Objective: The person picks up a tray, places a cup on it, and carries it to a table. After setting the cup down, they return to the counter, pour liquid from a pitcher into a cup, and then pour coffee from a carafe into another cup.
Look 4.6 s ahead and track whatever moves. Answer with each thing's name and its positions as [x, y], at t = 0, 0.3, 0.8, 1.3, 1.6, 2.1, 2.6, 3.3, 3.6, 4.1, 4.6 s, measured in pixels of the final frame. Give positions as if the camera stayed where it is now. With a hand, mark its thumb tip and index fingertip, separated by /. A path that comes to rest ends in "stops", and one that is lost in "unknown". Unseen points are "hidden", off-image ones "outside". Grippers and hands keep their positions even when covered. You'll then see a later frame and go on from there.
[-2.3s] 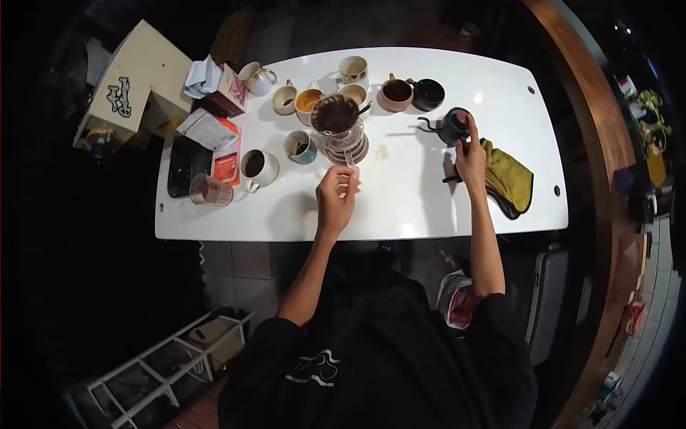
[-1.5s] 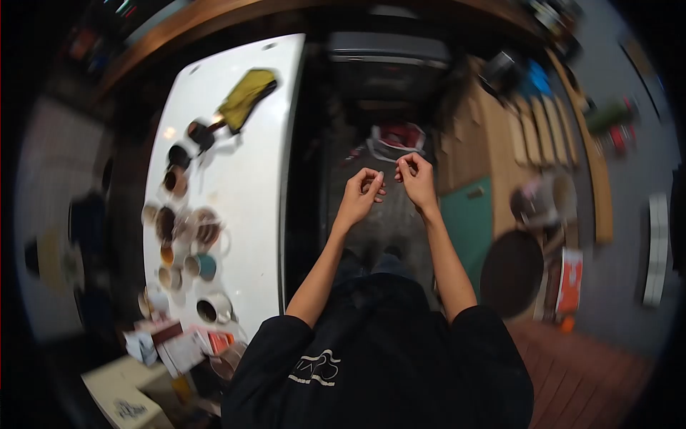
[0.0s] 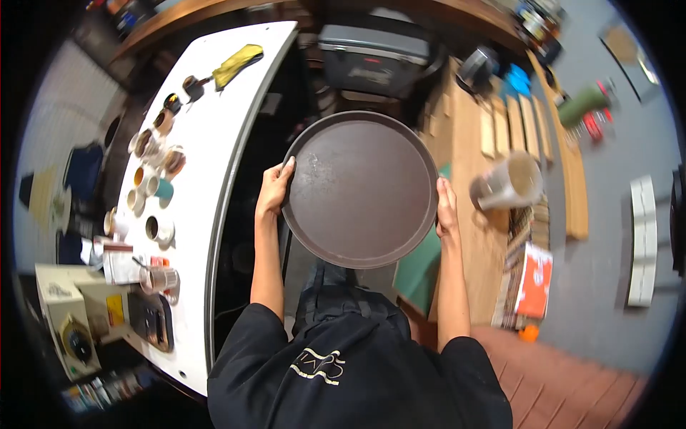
round brown serving tray: [361, 189] [287, 133] [225, 128] [224, 117] [227, 112] [234, 118] [231, 117] [235, 121] [232, 124] [237, 159] [250, 238]
tan ceramic cup: [163, 121] [163, 121] [163, 121] [163, 121] [163, 121] [162, 129] [163, 125] [196, 114] [218, 128] [227, 160] [254, 248]
left hand: [295, 159]/[303, 170] [239, 150]/[249, 149] [200, 179]/[213, 168] [221, 182]/[225, 171] [235, 176]/[236, 167] [255, 181]/[251, 172] [251, 178]/[248, 169] [255, 175]/[260, 178] [256, 180]/[265, 183] [280, 212]/[284, 212] [308, 285]/[306, 281]
right hand: [442, 179]/[430, 179] [368, 110]/[366, 119] [280, 89]/[293, 100] [187, 83]/[189, 79] [163, 123]/[147, 118] [174, 129]/[153, 134] [174, 122]/[153, 130] [209, 105]/[181, 120] [231, 116]/[202, 136] [238, 146]/[213, 171] [174, 218]/[172, 226]

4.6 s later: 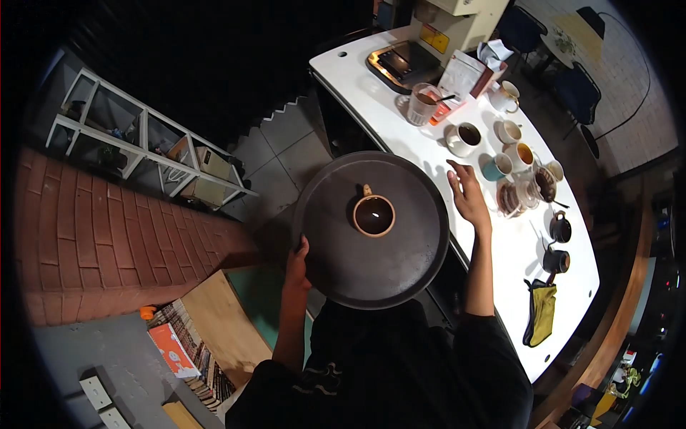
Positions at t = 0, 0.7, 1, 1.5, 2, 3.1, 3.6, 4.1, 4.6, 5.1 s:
round brown serving tray: [371, 230] [275, 130] [266, 86] [273, 35] [314, 5] outside [488, 18] [535, 42] [572, 72] [597, 111]
tan ceramic cup: [374, 216] [279, 118] [271, 77] [283, 30] [324, 2] [444, 1] [495, 21] [542, 46] [578, 77] [602, 117]
left hand: [305, 235]/[314, 232] [226, 141]/[237, 146] [220, 94]/[231, 100] [242, 30]/[251, 36] outside outside [483, 6]/[485, 11] [527, 28]/[528, 32] [567, 59]/[568, 64] [594, 96]/[593, 101]
right hand: [451, 173]/[450, 162] [321, 89]/[320, 88] [310, 54]/[312, 54] [317, 22]/[322, 22] [347, 4]/[354, 5] [456, 10]/[461, 14] [506, 32]/[510, 36] [553, 60]/[555, 65] [586, 89]/[587, 95] [607, 106]/[615, 114]

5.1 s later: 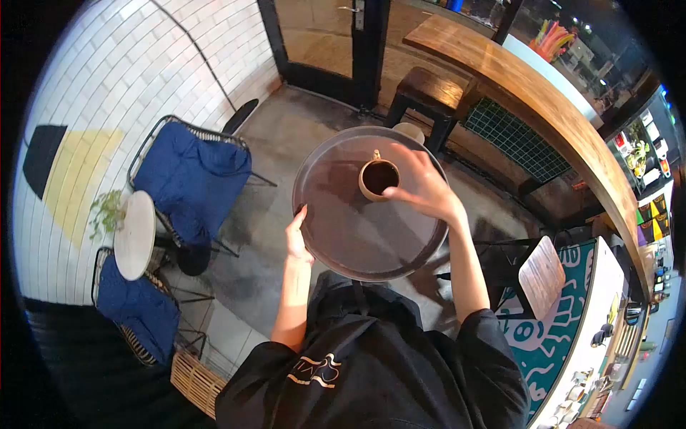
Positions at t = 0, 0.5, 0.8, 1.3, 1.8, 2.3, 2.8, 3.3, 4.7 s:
round brown serving tray: [371, 204] [394, 135] [391, 117] [402, 111] [422, 114] [402, 121] [315, 221] [303, 421] outside
tan ceramic cup: [378, 179] [403, 108] [442, 54] [472, 44] [473, 44] [472, 40] [472, 40] hidden hidden
left hand: [304, 206]/[315, 200] [333, 127]/[343, 127] [338, 106]/[349, 107] [352, 101]/[363, 102] [372, 110]/[382, 108] [352, 131]/[358, 127] [288, 288]/[285, 269] outside outside
right hand: [391, 187]/[403, 141] [403, 126]/[403, 92] [437, 68]/[440, 45] [466, 51]/[472, 41] [467, 50]/[472, 41] [468, 44]/[482, 26] [323, 143]/[321, 154] [235, 384]/[247, 381] outside

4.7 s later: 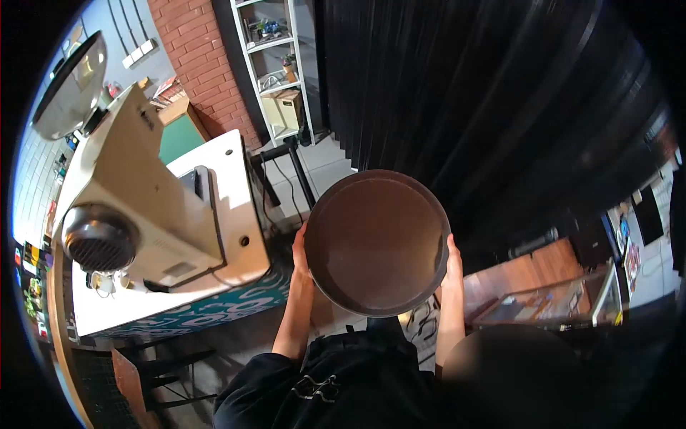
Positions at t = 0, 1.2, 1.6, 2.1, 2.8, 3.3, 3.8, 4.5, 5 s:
round brown serving tray: [377, 243] [277, 85] [240, 88] [190, 106] [135, 163] [118, 198] [117, 207] [119, 200] [120, 194]
black ceramic cup: hidden hidden hidden [92, 290] [92, 290] [92, 290] [96, 297] [83, 282] [85, 211]
left hand: [304, 225]/[321, 218] [235, 102]/[241, 99] [217, 114]/[219, 110] [187, 127]/[186, 124] [136, 175]/[138, 177] [125, 197]/[129, 204] [128, 195]/[132, 203] unknown
right hand: [450, 234]/[435, 233] [308, 61]/[300, 72] [253, 62]/[249, 72] [186, 85]/[185, 93] [119, 156]/[125, 156] [76, 235]/[75, 242] [98, 286]/[95, 307] [85, 273]/[82, 288] [88, 204]/[82, 217]

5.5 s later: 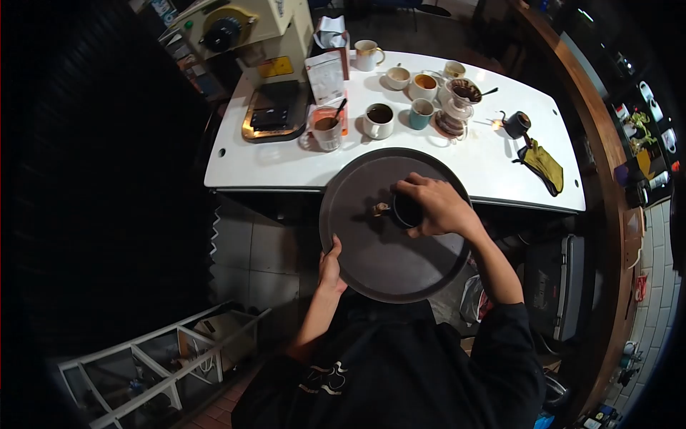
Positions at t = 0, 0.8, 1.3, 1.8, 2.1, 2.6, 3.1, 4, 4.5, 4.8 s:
round brown serving tray: [396, 225] [267, 248] [185, 230] [158, 190] [159, 159] [182, 99] [221, 50] outside outside outside
black ceramic cup: [407, 209] [255, 249] [188, 226] [160, 186] [163, 156] [185, 99] [224, 49] outside outside outside
left hand: [337, 235]/[347, 231] [232, 290]/[242, 280] [172, 272]/[179, 264] [137, 218]/[145, 215] [138, 177]/[147, 181] [160, 102]/[168, 104] [203, 50]/[210, 53] outside/[284, 3] outside outside
right hand: [416, 232]/[397, 186] [272, 268]/[238, 239] [189, 164]/[195, 160] [174, 141]/[178, 141] [181, 122]/[184, 119] [212, 78]/[217, 77] [248, 35]/[253, 35] outside outside outside

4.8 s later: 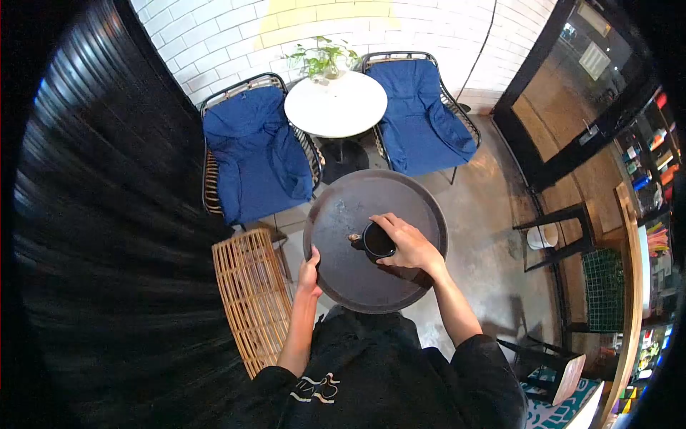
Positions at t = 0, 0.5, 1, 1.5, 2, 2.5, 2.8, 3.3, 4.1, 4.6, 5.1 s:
round brown serving tray: [375, 241] [345, 158] [329, 152] [334, 147] [330, 150] [308, 152] [298, 246] [351, 401] outside outside hidden
black ceramic cup: [378, 239] [347, 137] [355, 84] [361, 88] [359, 88] [358, 85] [358, 85] hidden hidden hidden hidden
left hand: [315, 245]/[325, 241] [300, 162]/[308, 167] [291, 156]/[298, 166] [297, 152]/[301, 164] [293, 158]/[297, 169] [279, 187]/[283, 193] [302, 309]/[300, 300] [405, 423]/[393, 418] outside outside unknown
right hand: [381, 264]/[373, 217] [353, 147]/[346, 121] [354, 91]/[356, 75] [358, 94]/[363, 82] [356, 94]/[363, 77] [312, 105]/[310, 120] [271, 191]/[267, 199] [291, 400]/[287, 398] outside outside unknown

